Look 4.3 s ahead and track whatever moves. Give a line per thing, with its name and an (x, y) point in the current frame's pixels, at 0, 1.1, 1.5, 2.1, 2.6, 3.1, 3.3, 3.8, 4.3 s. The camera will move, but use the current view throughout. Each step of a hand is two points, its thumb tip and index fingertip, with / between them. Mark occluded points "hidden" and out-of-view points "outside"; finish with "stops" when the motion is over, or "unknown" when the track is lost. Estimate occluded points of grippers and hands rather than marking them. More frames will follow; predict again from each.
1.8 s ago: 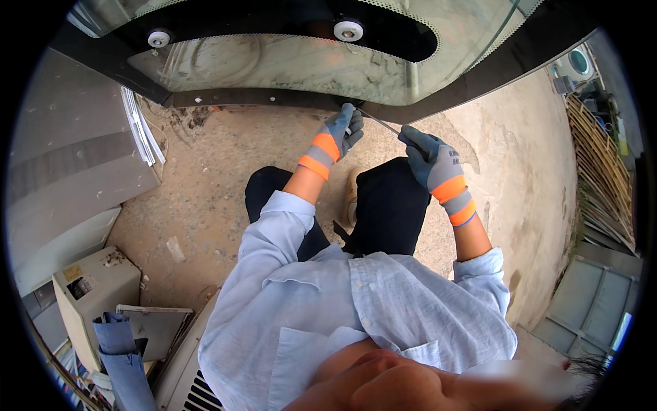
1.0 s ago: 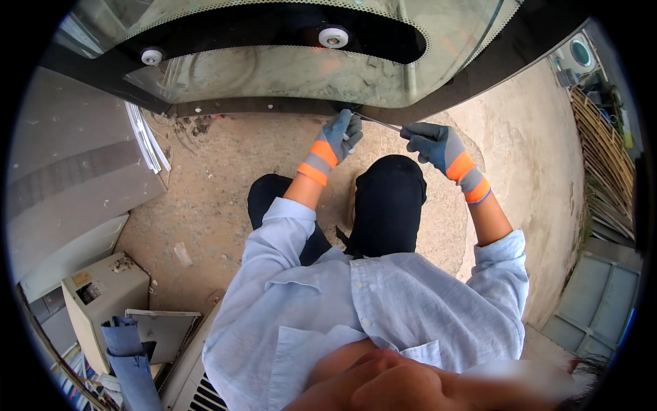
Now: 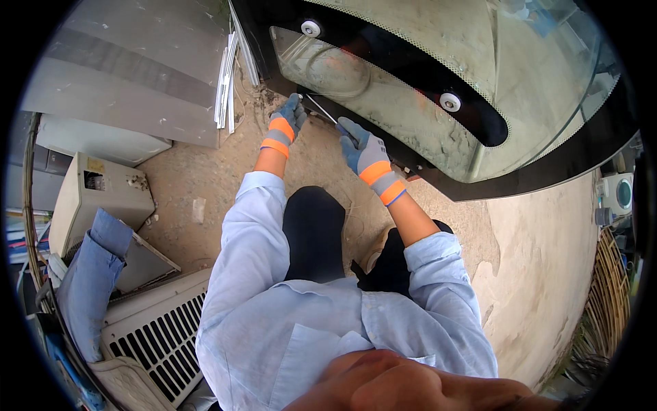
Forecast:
screwdriver with dark handle: (338, 124) (322, 123) (340, 129) (392, 146) (370, 193) (376, 193) (369, 191) (361, 192) (418, 266)
handful of small gray caps: hidden (285, 118) (291, 120) (308, 141) hidden hidden hidden hidden hidden
left hand: (294, 93)/(297, 97) (285, 94)/(289, 97) (291, 97)/(295, 97) (309, 124)/(315, 120) (389, 221)/(384, 221) (401, 216)/(396, 214) (399, 216)/(394, 213) (357, 217)/(346, 216) (303, 279)/(316, 297)
right hand: (345, 139)/(344, 120) (328, 134)/(325, 122) (347, 143)/(344, 127) (408, 165)/(396, 143) (388, 206)/(375, 187) (393, 203)/(380, 188) (385, 201)/(373, 188) (370, 201)/(362, 187) (426, 284)/(425, 260)

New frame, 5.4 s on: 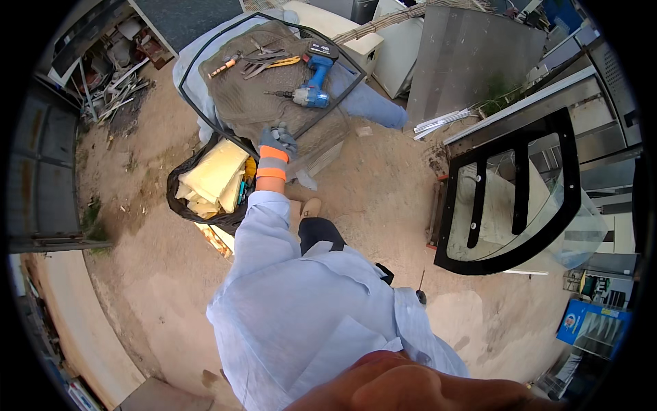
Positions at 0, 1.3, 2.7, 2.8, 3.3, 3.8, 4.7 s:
screwdriver with dark handle: (420, 290) (408, 245) (335, 96) (316, 71) (275, 79) (286, 82) (316, 127)
left hand: (267, 125)/(277, 124) (239, 27)/(240, 29) (331, 108)/(334, 105) (313, 90)/(315, 81) (271, 84)/(275, 78) (280, 87)/(278, 72) (441, 163)/(443, 140)
right hand: (413, 292)/(418, 289) (402, 249)/(407, 246) (384, 196)/(392, 187) (378, 201)/(385, 193) (368, 192)/(376, 182) (373, 211)/(380, 202) (424, 327)/(433, 323)

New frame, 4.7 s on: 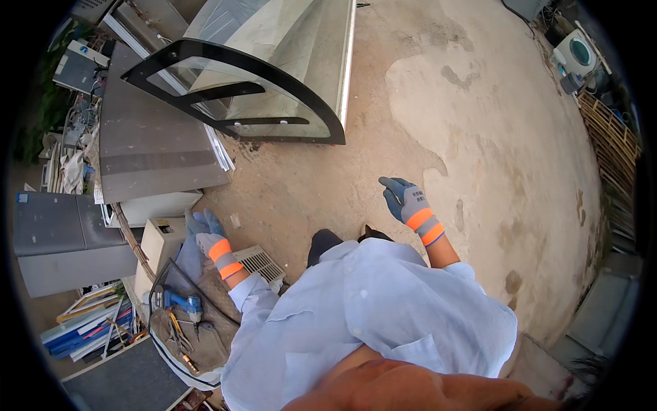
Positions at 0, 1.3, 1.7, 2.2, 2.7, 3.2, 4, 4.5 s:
left hand: (206, 211)/(188, 211) (233, 60)/(209, 54) (221, 82)/(205, 91) (217, 83)/(203, 93) (216, 88)/(203, 97) (210, 94)/(199, 107) (206, 102)/(200, 111) (212, 90)/(203, 101)
right hand: (387, 192)/(383, 180) (452, 169)/(448, 173) (438, 73)/(437, 73) (449, 114)/(447, 119) (452, 109)/(449, 107) (439, 106)/(438, 110) (448, 126)/(447, 126) (450, 130)/(450, 130)

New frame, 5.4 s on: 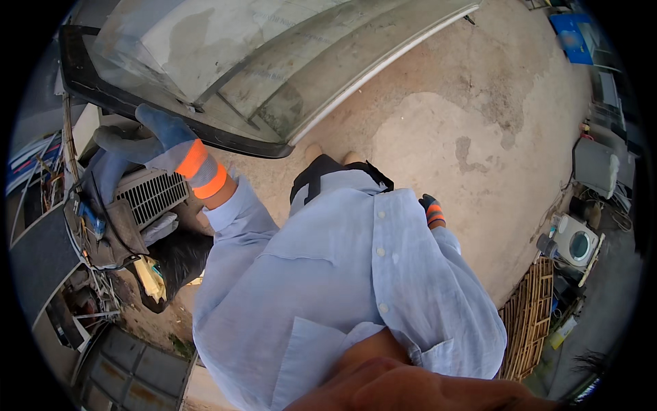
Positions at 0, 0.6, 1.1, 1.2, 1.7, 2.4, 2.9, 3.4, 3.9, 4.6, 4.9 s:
left hand: (144, 111)/(106, 133) outside outside outside unknown
right hand: (412, 210)/(412, 208) (428, 173)/(426, 175) (488, 120)/(480, 124) (491, 113)/(483, 117) (504, 94)/(501, 99) (490, 19)/(488, 20) (468, 18)/(467, 22) (463, 18)/(464, 24) (465, 18)/(466, 24) stops

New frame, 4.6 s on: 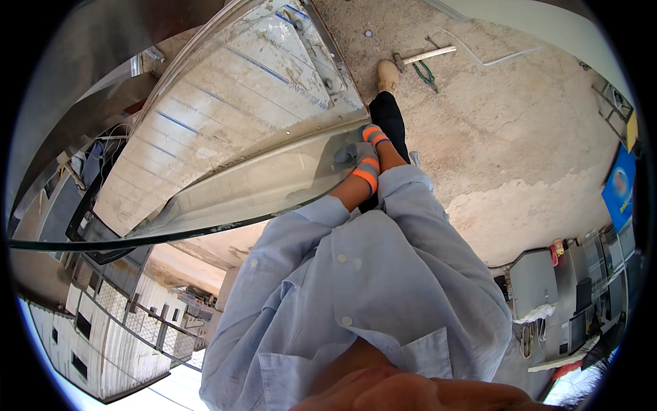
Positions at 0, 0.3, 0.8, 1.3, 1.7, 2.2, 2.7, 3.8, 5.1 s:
left hand: (375, 163)/(373, 162) (378, 164)/(377, 163) (377, 162)/(373, 154) (378, 155)/(375, 151) (401, 148)/(400, 137) (388, 113)/(385, 109) (376, 79)/(374, 80) (369, 69)/(371, 69) (367, 174)/(376, 165)
right hand: (356, 122)/(356, 131) (356, 123)/(358, 131) (359, 117)/(365, 125) (378, 90)/(377, 93) (330, 172)/(304, 146) (300, 138)/(291, 123) (297, 111)/(290, 100) (308, 109)/(294, 98) (315, 109)/(298, 99)

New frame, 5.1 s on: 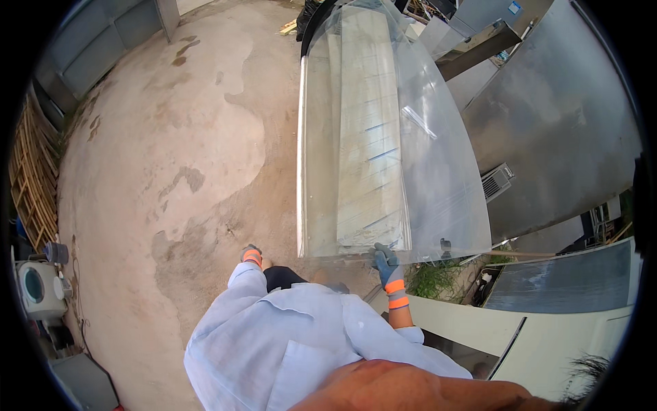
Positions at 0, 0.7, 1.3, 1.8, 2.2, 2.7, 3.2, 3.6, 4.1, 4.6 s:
left hand: (255, 241)/(258, 249) (191, 225)/(204, 234) (204, 238)/(212, 245) (213, 224)/(220, 231) (209, 234)/(213, 237) (203, 229)/(210, 236) (211, 228)/(217, 234) (214, 222)/(218, 228) (218, 226)/(222, 233) (217, 233)/(223, 238)
right hand: (377, 253)/(376, 244) (396, 254)/(396, 250) (359, 261)/(359, 260) (350, 310)/(341, 317) (346, 322)/(337, 326) (338, 312)/(333, 313) (331, 311)/(327, 317) (330, 310)/(321, 314) (331, 307)/(326, 311) (339, 298)/(332, 303)

